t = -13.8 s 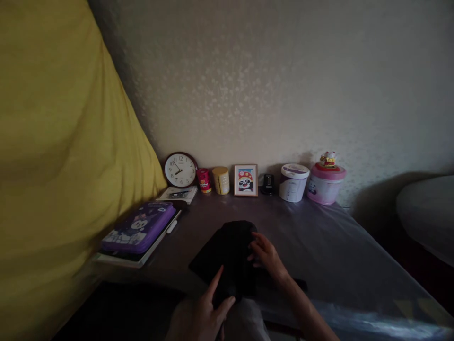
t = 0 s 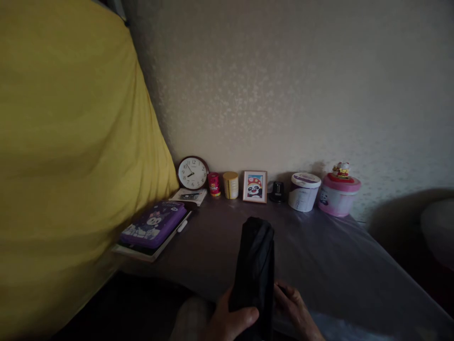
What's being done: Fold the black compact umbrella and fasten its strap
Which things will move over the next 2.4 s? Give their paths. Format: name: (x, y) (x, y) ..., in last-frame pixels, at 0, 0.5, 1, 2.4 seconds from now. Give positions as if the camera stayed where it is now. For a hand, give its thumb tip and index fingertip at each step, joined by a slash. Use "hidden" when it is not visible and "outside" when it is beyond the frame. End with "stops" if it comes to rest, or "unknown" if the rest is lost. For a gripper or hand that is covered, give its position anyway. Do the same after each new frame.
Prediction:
left hand: (253, 311)/(252, 289) (256, 303)/(257, 281) (250, 301)/(254, 288) (249, 307)/(251, 282)
right hand: (271, 284)/(273, 299) (269, 287)/(273, 300) (268, 297)/(266, 289) (258, 288)/(252, 292)

